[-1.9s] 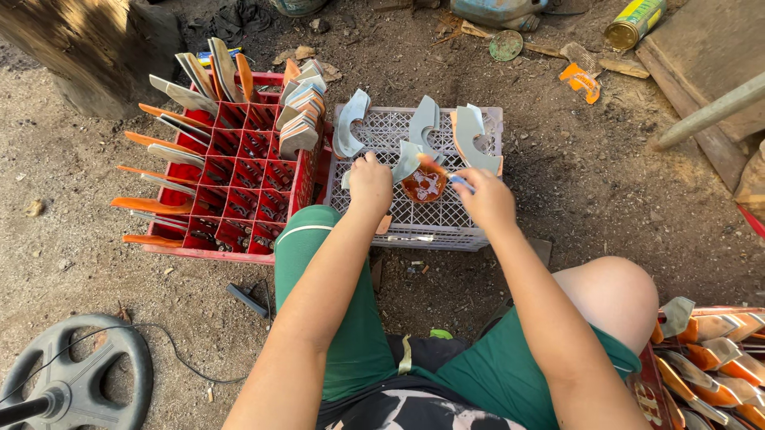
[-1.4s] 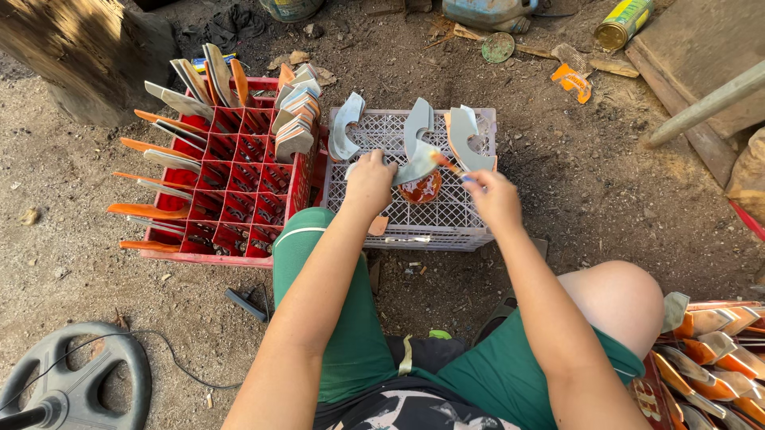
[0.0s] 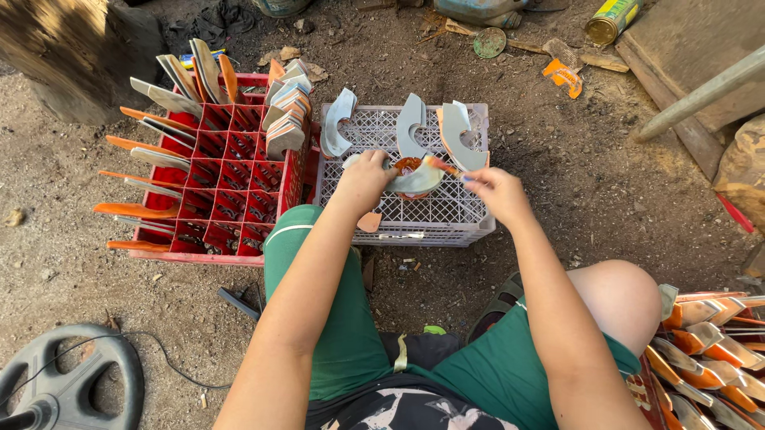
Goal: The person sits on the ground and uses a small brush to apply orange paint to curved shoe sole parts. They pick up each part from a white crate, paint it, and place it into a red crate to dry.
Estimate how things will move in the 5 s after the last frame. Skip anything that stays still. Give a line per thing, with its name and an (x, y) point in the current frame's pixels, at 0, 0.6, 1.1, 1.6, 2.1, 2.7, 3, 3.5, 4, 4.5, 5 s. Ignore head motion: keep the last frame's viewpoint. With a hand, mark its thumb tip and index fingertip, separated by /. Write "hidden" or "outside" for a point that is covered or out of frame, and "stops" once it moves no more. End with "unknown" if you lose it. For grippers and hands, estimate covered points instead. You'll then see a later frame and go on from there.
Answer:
small paintbrush with blue handle: (457, 172) (467, 166) (433, 170) (440, 160) (432, 184) (442, 167) (431, 177) (438, 175) (435, 174) (426, 178) (445, 160)
grey curved sole part: (404, 184) (401, 166) (396, 165) (402, 170) (403, 185) (378, 185) (393, 191) (407, 202) (400, 194) (382, 186) (399, 188)
left hand: (377, 185)/(397, 170) (372, 180)/(389, 160) (380, 180)/(388, 158) (379, 182)/(392, 161) (398, 183)/(412, 181) (368, 186)/(385, 176) (383, 190)/(406, 185) (394, 194)/(417, 193) (387, 191)/(411, 189) (372, 189)/(393, 180) (387, 193)/(411, 190)
right hand: (469, 188)/(468, 177) (472, 182)/(474, 175) (445, 185)/(447, 175) (459, 169)/(463, 160) (441, 191)/(442, 190) (455, 184)/(454, 179) (442, 192)/(441, 181) (442, 191)/(441, 182) (441, 191)/(442, 184) (442, 188)/(437, 188) (448, 178)/(452, 169)

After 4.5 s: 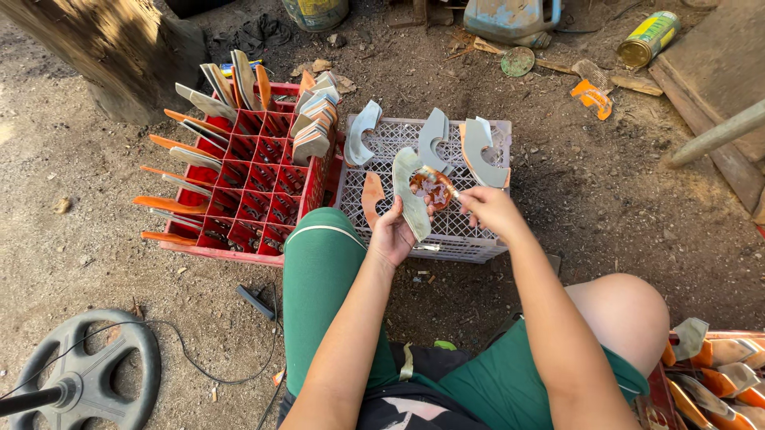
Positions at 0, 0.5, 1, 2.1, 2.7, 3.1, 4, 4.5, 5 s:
small paintbrush with blue handle: (449, 188) (469, 171) (467, 176) (480, 172) (462, 185) (477, 170) (444, 192) (449, 197) (436, 190)
grey curved sole part: (405, 193) (423, 196) (426, 200) (417, 193) (423, 200) (426, 204) (409, 196) (401, 189) (173, 187)
left hand: (396, 195)/(416, 188) (410, 200)/(434, 198) (414, 204)/(436, 201) (403, 200)/(427, 192) (409, 201)/(435, 201) (412, 205)/(436, 203) (394, 203)/(422, 197) (391, 197)/(411, 183) (186, 232)/(176, 192)
right hand: (465, 199)/(460, 198) (472, 189)/(476, 181) (472, 187)/(476, 181) (488, 188)/(487, 179) (483, 191)/(481, 182) (486, 184)/(488, 177) (448, 222)/(461, 194) (447, 210)/(463, 174) (403, 180)/(408, 168)

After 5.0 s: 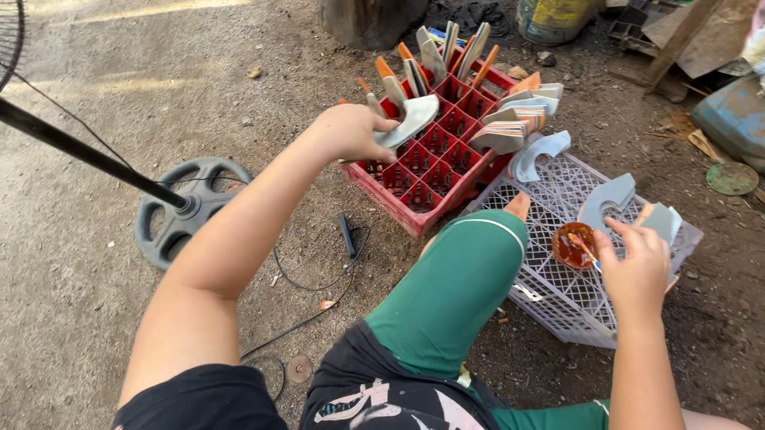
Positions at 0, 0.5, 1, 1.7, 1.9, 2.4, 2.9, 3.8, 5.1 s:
grey curved sole part: (406, 124) (363, 165) (365, 168) (365, 165) (358, 176) (360, 153) (365, 153) (362, 153) (356, 157)
left hand: (394, 167)/(400, 128) (367, 164)/(356, 150) (377, 164)/(367, 167) (372, 158)/(366, 173) (358, 149)/(361, 173) (338, 179)/(332, 173) (341, 199)/(340, 184) (351, 177)/(343, 163) (355, 152)/(350, 145)
right hand: (594, 235)/(605, 227) (407, 169)/(408, 156) (345, 187)/(344, 173) (354, 181)/(346, 176) (353, 178)/(349, 172) (353, 140)/(349, 137) (361, 139)/(356, 137) (357, 139)/(351, 138) (359, 149)/(354, 138)

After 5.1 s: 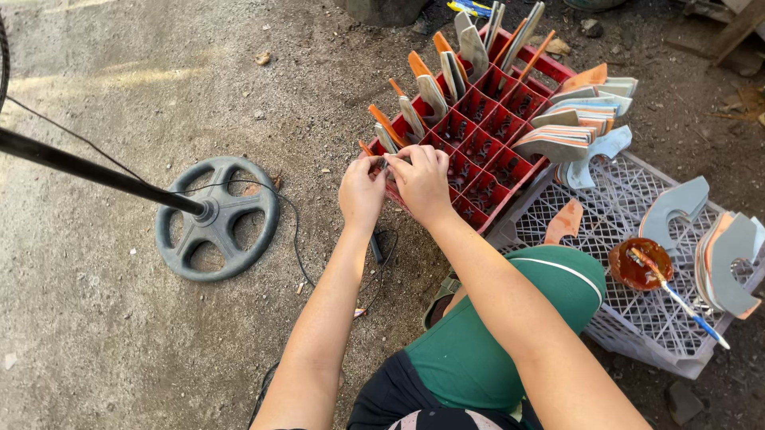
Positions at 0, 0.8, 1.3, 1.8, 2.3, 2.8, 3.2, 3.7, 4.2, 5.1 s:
small paintbrush with blue handle: (678, 297) (678, 297) (678, 297) (683, 301) (682, 300) (673, 299) (670, 303) (674, 297) (700, 307) (688, 308)
grey curved sole part: (382, 168) (391, 167) (402, 173) stops
orange curved sole part: (561, 225) (561, 225) (561, 225) (553, 239) (560, 248) (638, 230) (602, 246) (604, 243) (610, 243) (663, 262)
left hand: (385, 169)/(379, 161) (372, 208)/(360, 190) (523, 272)/(529, 251) (585, 286)/(545, 271) (588, 281)/(578, 275) (620, 284)/(619, 257) (603, 268)/(597, 265) (605, 271)/(597, 263) (610, 281)/(601, 261) (651, 267)/(660, 273)
right hand: (392, 168)/(386, 156) (395, 154)/(388, 137) (673, 212)/(676, 200) (685, 313)/(703, 307) (679, 318)/(687, 305) (687, 320)/(680, 307) (673, 319)/(676, 313) (682, 315)/(691, 304) (700, 325)/(712, 314) (707, 322)/(718, 314)

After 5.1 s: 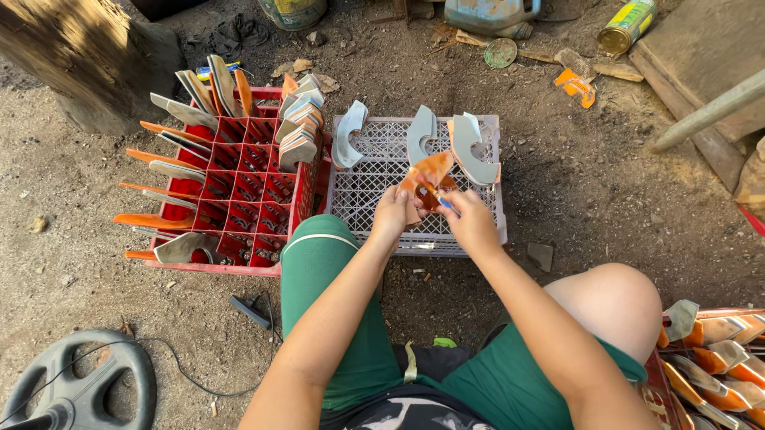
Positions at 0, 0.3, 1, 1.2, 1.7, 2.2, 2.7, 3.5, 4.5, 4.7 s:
small paintbrush with blue handle: (440, 198) (443, 197) (453, 202) (468, 177) (463, 177) (465, 184) (433, 198) (464, 191) (475, 171) (467, 174)
orange curved sole part: (416, 178) (407, 170) (407, 166) (406, 167) (413, 171) (406, 169) (413, 170) (405, 160) (411, 169) (411, 165)
left hand: (405, 187)/(415, 187) (398, 184)/(407, 185) (399, 188)/(404, 183) (393, 181)/(404, 183) (392, 183)/(405, 189) (386, 179)/(402, 185) (383, 174)/(408, 186) (383, 177)/(403, 177) (389, 180)/(409, 188) (387, 180)/(408, 186)
right hand: (452, 200)/(455, 190) (456, 200)/(459, 190) (459, 210)/(461, 205) (468, 193)/(472, 180) (463, 192)/(467, 184) (464, 199)/(468, 188) (447, 201)/(449, 191) (468, 204)/(471, 194) (475, 181)/(479, 170) (470, 186)/(472, 177)

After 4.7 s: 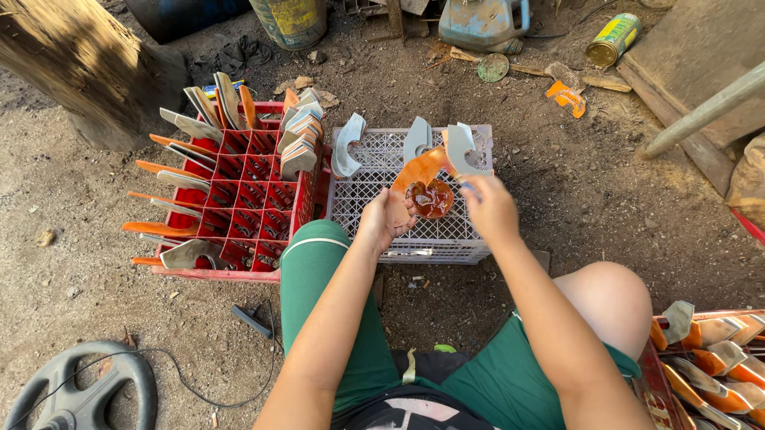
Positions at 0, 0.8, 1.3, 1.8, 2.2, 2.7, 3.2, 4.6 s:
small paintbrush with blue handle: (461, 180) (453, 199) (456, 179) (442, 199) (445, 194) (449, 210) (465, 183) (432, 207)
orange curved sole part: (408, 174) (417, 189) (416, 189) (421, 191) (419, 191) (401, 185) (411, 190) (408, 185)
left hand: (385, 188)/(405, 195) (402, 208)/(404, 183) (403, 209)/(403, 187) (403, 214)/(408, 187) (404, 214)/(408, 188) (391, 212)/(387, 187) (399, 214)/(402, 189) (399, 208)/(381, 170)
right hand: (464, 193)/(466, 184) (462, 200)/(464, 191) (462, 198)/(458, 188) (458, 199)/(457, 190) (445, 206)/(446, 194) (455, 218)/(458, 215) (464, 200)/(468, 191) (441, 217)/(440, 207)

